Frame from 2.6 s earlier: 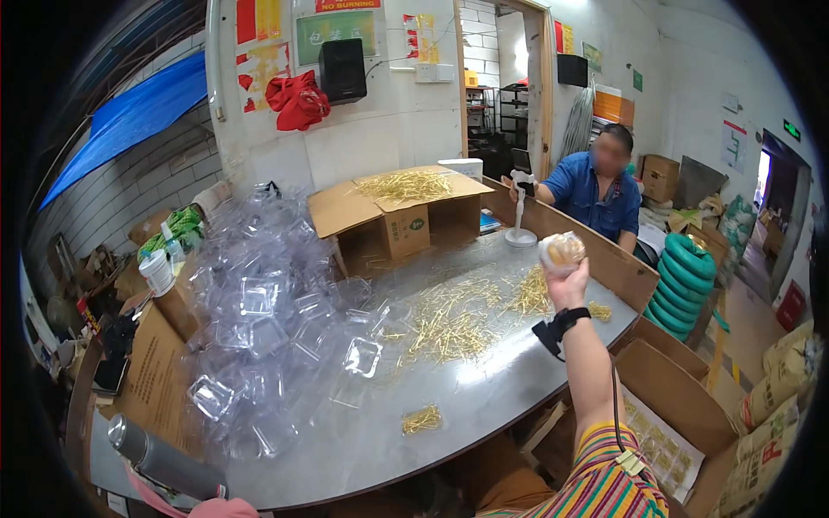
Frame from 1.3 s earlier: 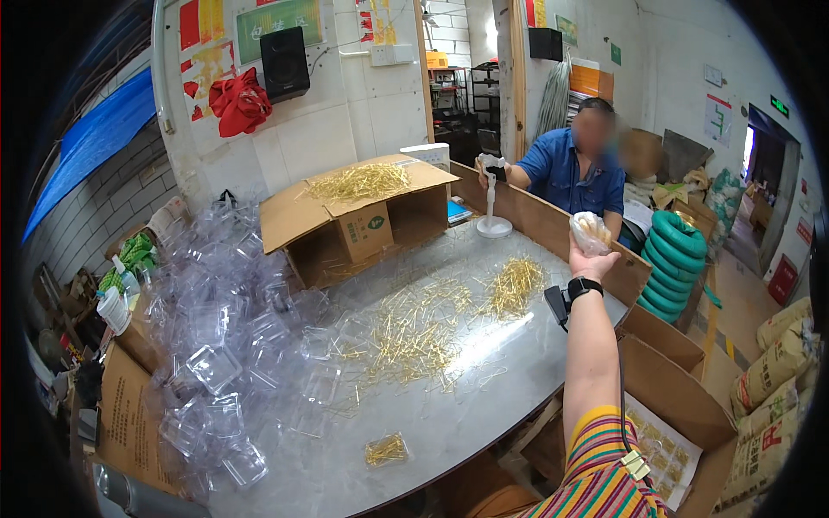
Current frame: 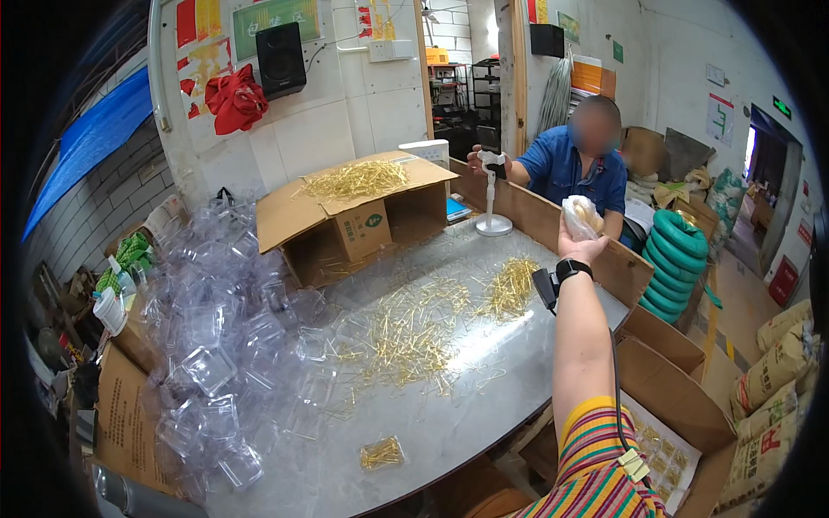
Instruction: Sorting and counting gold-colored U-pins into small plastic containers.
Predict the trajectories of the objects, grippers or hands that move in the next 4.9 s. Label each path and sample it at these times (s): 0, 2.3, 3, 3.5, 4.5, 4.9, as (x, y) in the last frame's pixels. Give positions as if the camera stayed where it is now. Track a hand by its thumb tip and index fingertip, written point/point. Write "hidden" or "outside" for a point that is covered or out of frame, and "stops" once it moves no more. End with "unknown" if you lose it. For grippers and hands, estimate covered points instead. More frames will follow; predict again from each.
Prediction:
left hand: outside/(193, 508) outside unknown
right hand: (612, 239)/(594, 212) outside outside outside (478, 400)/(468, 392) (397, 382)/(388, 380)

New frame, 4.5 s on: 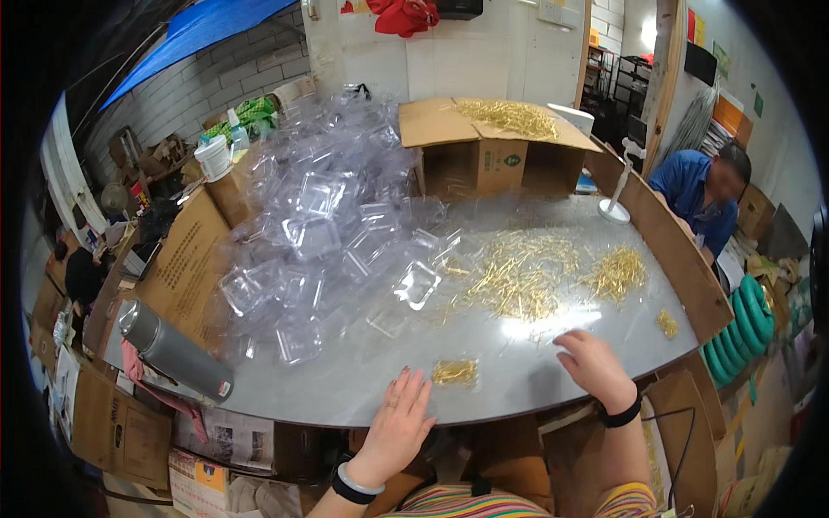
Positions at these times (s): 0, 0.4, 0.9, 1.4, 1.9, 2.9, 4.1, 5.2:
small clear container filled with gold pins: (453, 373) (451, 380) (383, 380) (380, 377) (375, 371) (368, 371) stops
left hand: (430, 420)/(427, 385) (448, 403)/(445, 366) (388, 399)/(376, 366) (384, 397)/(371, 363) (374, 394)/(367, 359) (455, 396)/(440, 363) (456, 401)/(459, 372) (468, 399)/(448, 357)
right hand: (561, 358)/(556, 346) (491, 313)/(482, 308) (465, 326)/(454, 316) (467, 311)/(460, 306) (453, 352)/(455, 325) (486, 329)/(476, 313) (497, 322)/(485, 316) (490, 353)/(474, 344)

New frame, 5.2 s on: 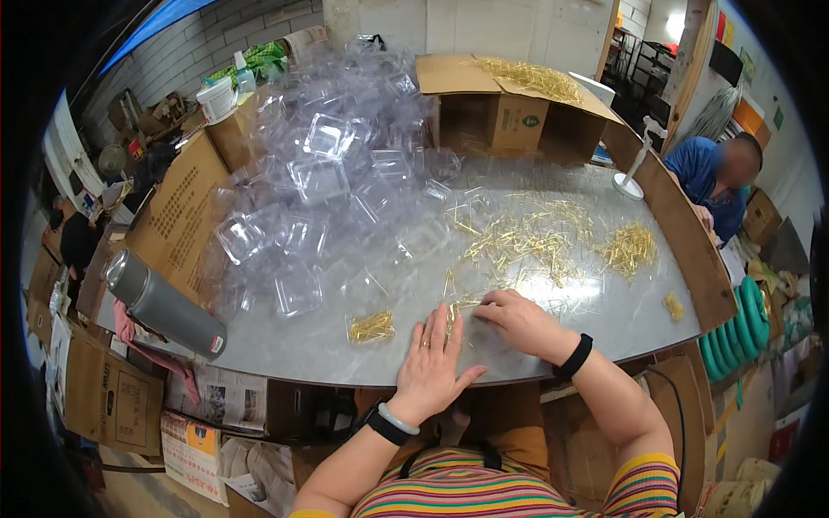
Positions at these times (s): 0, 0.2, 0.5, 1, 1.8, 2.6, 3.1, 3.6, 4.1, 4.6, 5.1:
bunch of gold U-pins: (460, 315) (462, 310) (469, 327) (480, 336) (485, 337) (465, 338) (469, 342) (481, 342) (485, 340) (476, 341) (475, 344)
left hand: (475, 362)/(457, 316) (475, 363)/(456, 318) (471, 368)/(470, 331) (470, 366)/(465, 324) (476, 374)/(471, 331) (462, 371)/(457, 328) (469, 365)/(457, 324) (476, 369)/(473, 330) (484, 363)/(476, 328) (469, 382)/(452, 326) (475, 372)/(469, 323)
right hand: (500, 315)/(484, 304) (484, 292)/(470, 279) (505, 288)/(491, 281) (499, 310)/(487, 299) (500, 336)/(504, 315) (465, 347)/(470, 322) (479, 356)/(471, 326) (509, 337)/(487, 322) (504, 285)/(501, 280) (491, 368)/(499, 333) (481, 381)/(495, 320)

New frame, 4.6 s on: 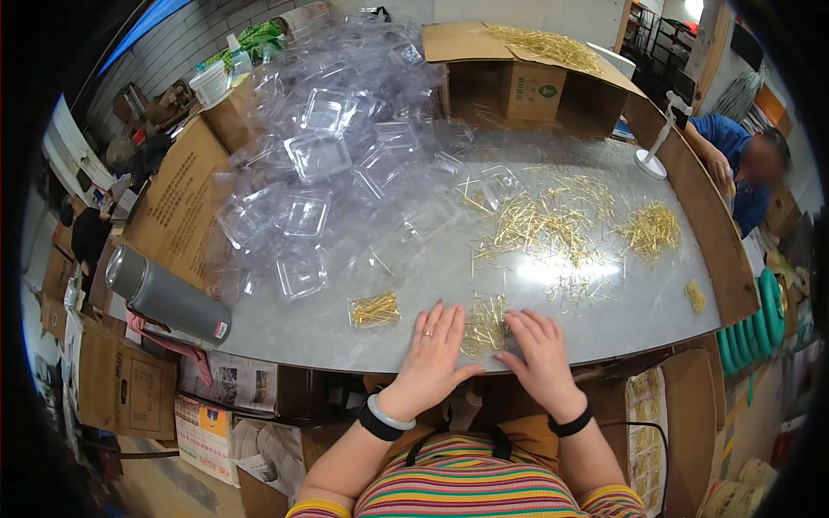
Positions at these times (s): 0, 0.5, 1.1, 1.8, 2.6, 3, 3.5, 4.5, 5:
bunch of gold U-pins: (484, 325) (484, 328) (492, 329) (492, 330) (466, 334) (467, 327) (482, 329) (480, 338) (466, 329)
left hand: (476, 368)/(460, 308) (483, 357)/(478, 306) (479, 354)/(479, 309) (478, 350)/(488, 312) (453, 350)/(464, 303) (443, 356)/(447, 302) (467, 349)/(474, 306) (461, 356)/(466, 307) (456, 355)/(457, 307)
right hand: (500, 354)/(509, 317) (490, 367)/(505, 303) (509, 352)/(515, 307) (511, 333)/(518, 299) (477, 348)/(475, 315) (489, 342)/(487, 307) (467, 381)/(481, 348) (490, 357)/(493, 331) (482, 349)/(481, 321)

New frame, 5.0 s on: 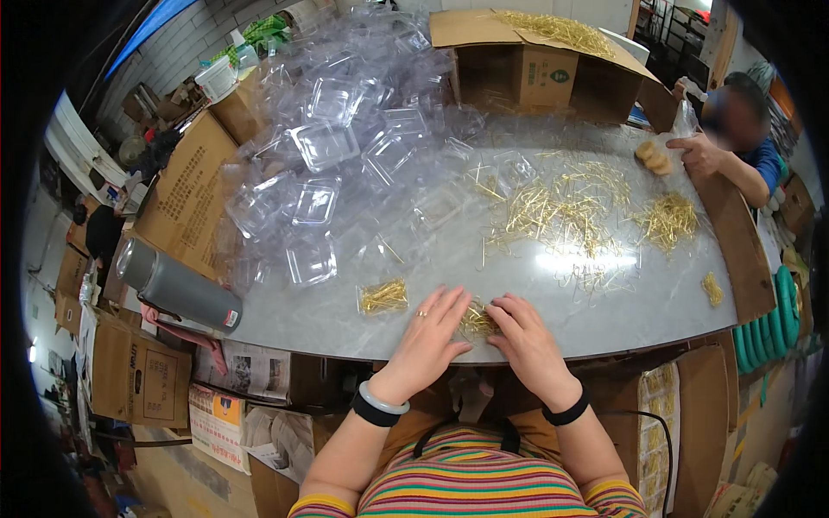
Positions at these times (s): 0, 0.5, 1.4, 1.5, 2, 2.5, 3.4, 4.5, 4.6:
right hand: (492, 339)/(492, 311) (471, 336)/(483, 297) (483, 332)/(486, 297) (489, 334)/(482, 305) (468, 323)/(481, 282) (501, 351)/(507, 298) (490, 351)/(482, 315) (505, 348)/(503, 314) (507, 349)/(506, 313)

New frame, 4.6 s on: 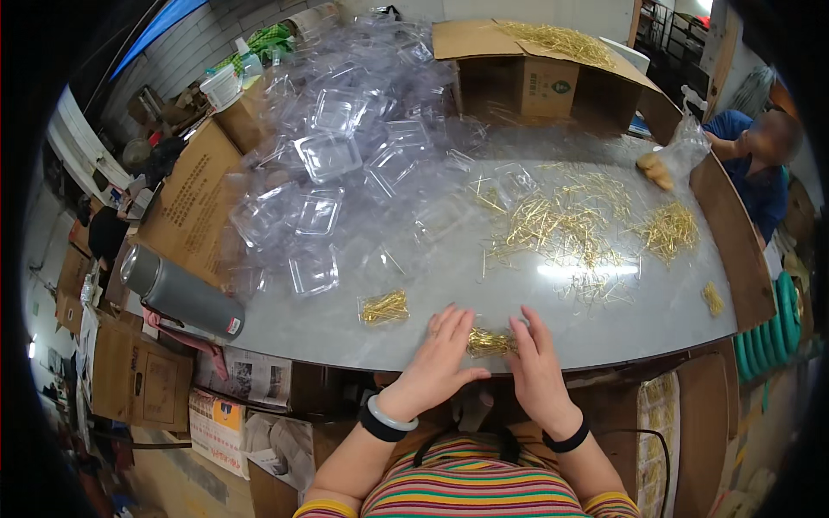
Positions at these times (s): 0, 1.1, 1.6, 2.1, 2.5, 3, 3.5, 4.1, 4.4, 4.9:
small clear plastic container: (442, 218) (442, 218) (442, 218) (442, 218) (442, 218) (442, 218) (481, 366) (487, 383) (467, 343) (477, 405)
bunch of gold U-pins: (488, 341) hidden hidden (505, 323) (509, 325) (509, 325) (509, 325) (509, 325) (511, 324) (504, 327)
left hand: (478, 364)/(472, 313) (479, 349)/(481, 309) (478, 356)/(480, 309) (390, 322)/(390, 314) (421, 352)/(421, 341) (422, 364)/(426, 354) (456, 342)/(482, 330) (466, 367)/(481, 354) (434, 334)/(452, 323) (452, 388)/(470, 387)
right hand: (508, 359)/(507, 323) (500, 349)/(488, 315) (498, 353)/(484, 321) (523, 335)/(519, 311) (476, 290)/(460, 280) (473, 275)/(471, 270) (513, 388)/(499, 380) (491, 395)/(491, 385) (534, 332)/(525, 308) (527, 343)/(513, 319)

